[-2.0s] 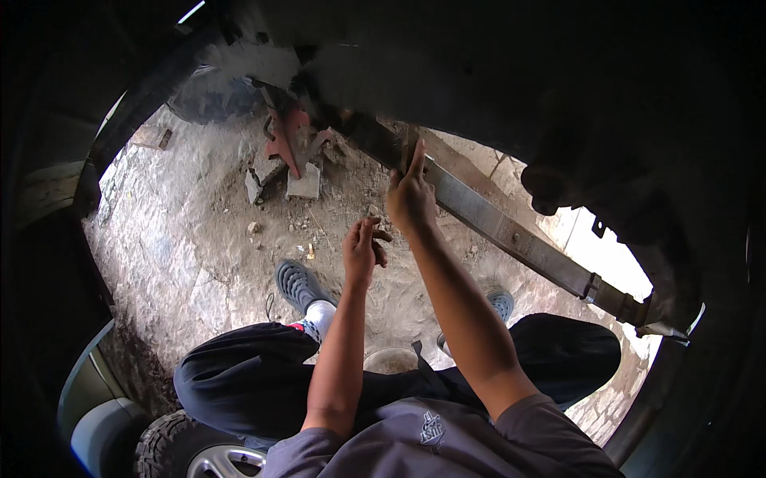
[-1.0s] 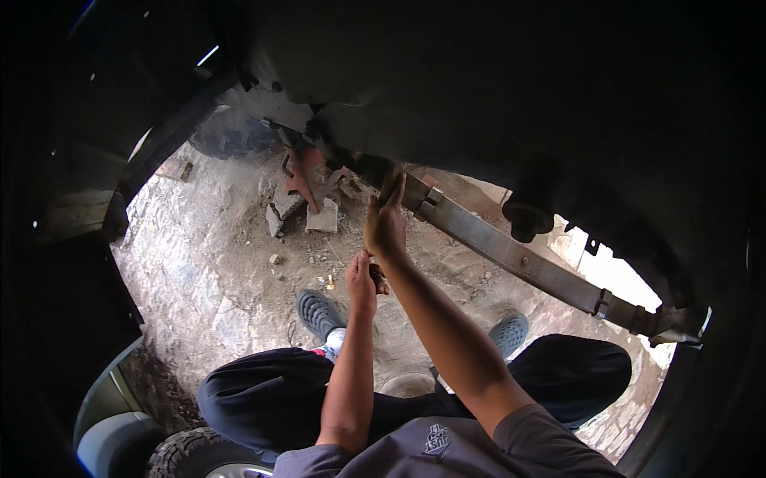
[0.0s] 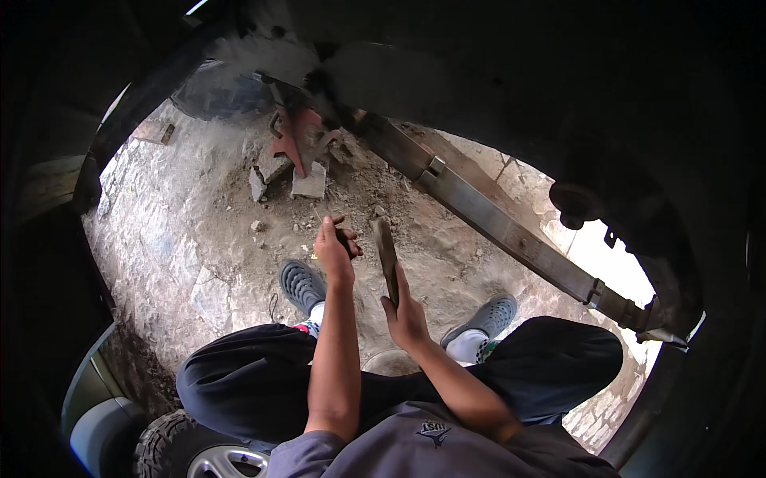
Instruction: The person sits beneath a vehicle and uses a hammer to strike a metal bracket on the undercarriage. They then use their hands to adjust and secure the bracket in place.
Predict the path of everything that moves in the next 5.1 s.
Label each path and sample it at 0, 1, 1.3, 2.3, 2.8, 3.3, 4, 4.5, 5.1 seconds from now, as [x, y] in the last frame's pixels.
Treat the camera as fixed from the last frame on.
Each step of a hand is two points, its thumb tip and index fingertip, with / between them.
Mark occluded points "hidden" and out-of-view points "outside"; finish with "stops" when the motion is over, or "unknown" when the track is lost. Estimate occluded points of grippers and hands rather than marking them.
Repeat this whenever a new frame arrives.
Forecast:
flat rusty metal bar used as a hammer: [388, 261] [405, 271] [412, 275] stops
small metal bracket fastener: [345, 243] [423, 244] [436, 232] [407, 180] [409, 178] [409, 174] stops
left hand: [325, 218]/[342, 218] [421, 245]/[431, 241] [429, 227]/[434, 213] [425, 178]/[414, 171] stops
right hand: [382, 298]/[404, 261] [416, 262]/[419, 254] [432, 238]/[434, 228] [435, 178]/[434, 166] [434, 178]/[433, 165] [425, 163]/[421, 152] [436, 173]/[433, 160] [429, 167]/[426, 156] [420, 159]/[417, 148]

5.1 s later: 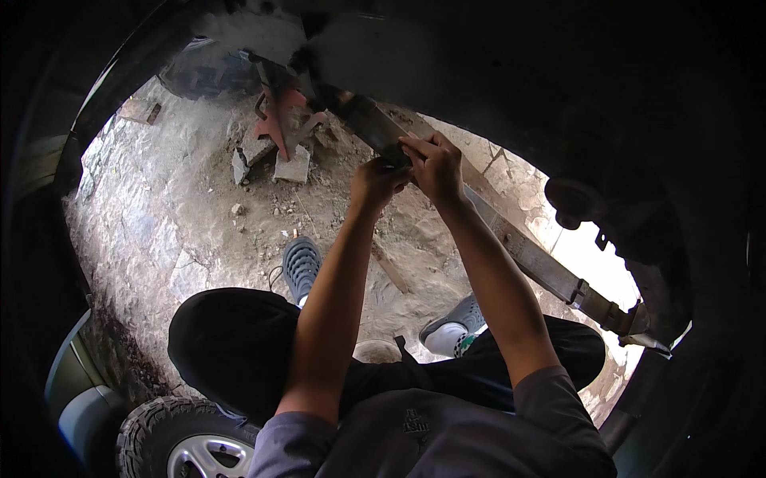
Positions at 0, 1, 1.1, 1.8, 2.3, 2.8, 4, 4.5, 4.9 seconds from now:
right hand: [405, 152]/[403, 140] [409, 156]/[408, 143] [407, 153]/[405, 141] [423, 167]/[423, 155] [424, 168]/[423, 158] [418, 165]/[418, 155] [430, 170]/[432, 163] [418, 160]/[417, 152] [408, 154]/[408, 146]

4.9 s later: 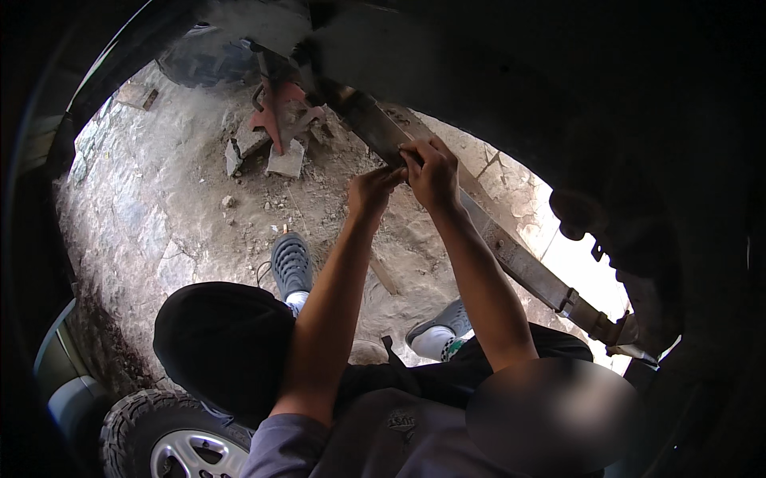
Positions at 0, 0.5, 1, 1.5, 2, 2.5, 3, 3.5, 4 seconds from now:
right hand: [405, 155]/[406, 147] [406, 154]/[407, 145] [407, 161]/[407, 154] [416, 167]/[418, 157] [417, 172]/[416, 161] [414, 167]/[412, 153] [418, 169]/[415, 157] stops

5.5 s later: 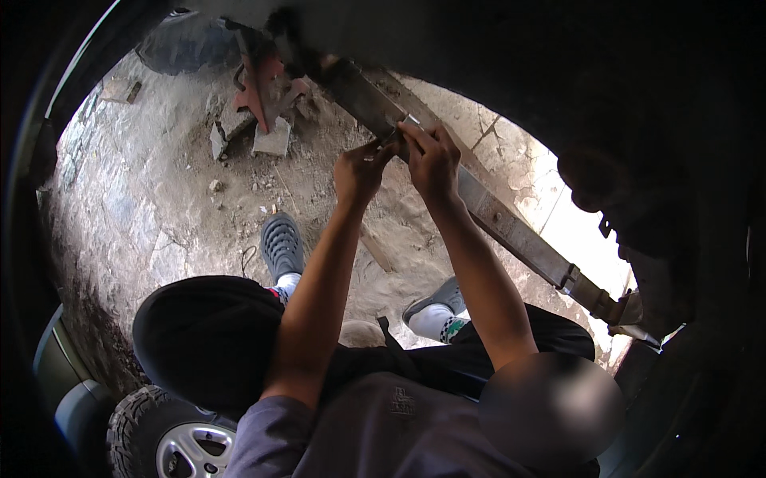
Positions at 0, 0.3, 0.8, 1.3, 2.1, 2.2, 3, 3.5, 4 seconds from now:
right hand: [408, 135]/[404, 122] [419, 140]/[413, 127] [410, 139]/[409, 125] [426, 150]/[422, 137] [428, 152]/[426, 139] [428, 150]/[427, 138] [421, 150]/[425, 146] [424, 135]/[429, 132] [422, 143]/[427, 140]

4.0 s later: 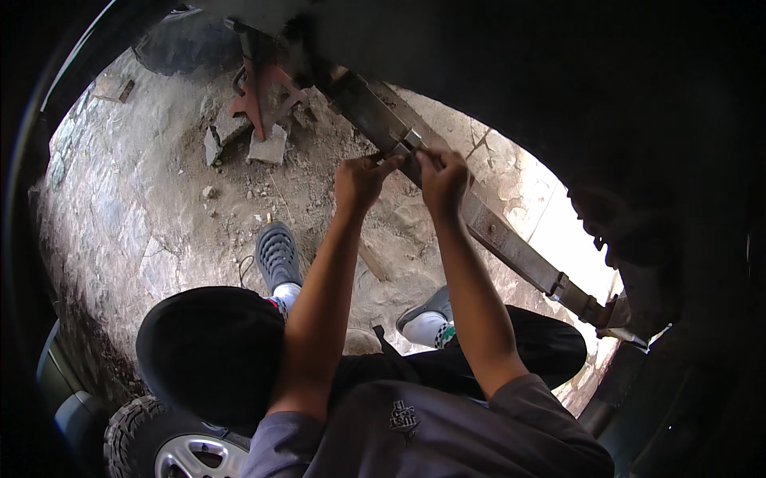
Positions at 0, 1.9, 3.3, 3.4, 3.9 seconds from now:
small metal bracket fastener: [393, 151] [395, 152] [385, 151] [384, 150] [391, 193]
left hand: [401, 161]/[384, 159] [406, 161]/[390, 165] [395, 159]/[379, 172] [396, 157]/[380, 168] [398, 183]/[400, 195]
right hand: [421, 155]/[425, 152] [423, 147]/[428, 145] [412, 157]/[416, 154] [415, 154]/[420, 151] [418, 202]/[425, 197]

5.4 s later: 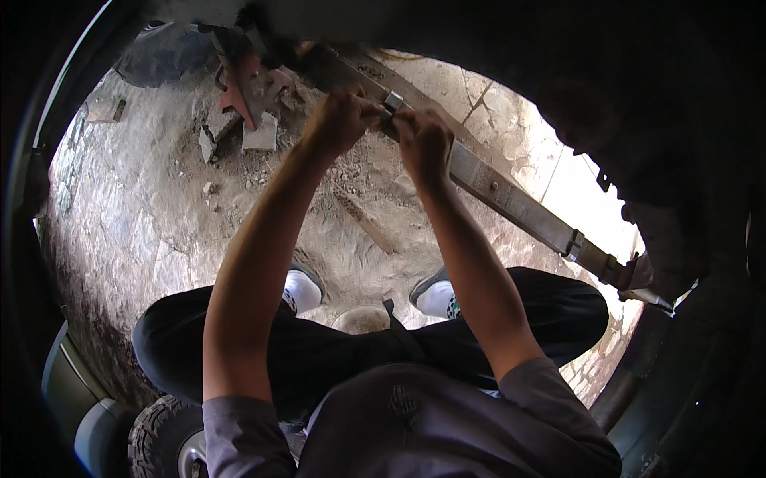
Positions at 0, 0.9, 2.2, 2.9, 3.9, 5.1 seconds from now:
left hand: [378, 120]/[382, 107] [375, 121]/[392, 88] [373, 125]/[387, 90] stops
right hand: [395, 125]/[399, 119] [399, 128]/[402, 122] [402, 121]/[405, 118] [408, 111]/[411, 105] [406, 120]/[408, 115] [401, 120]/[408, 117]

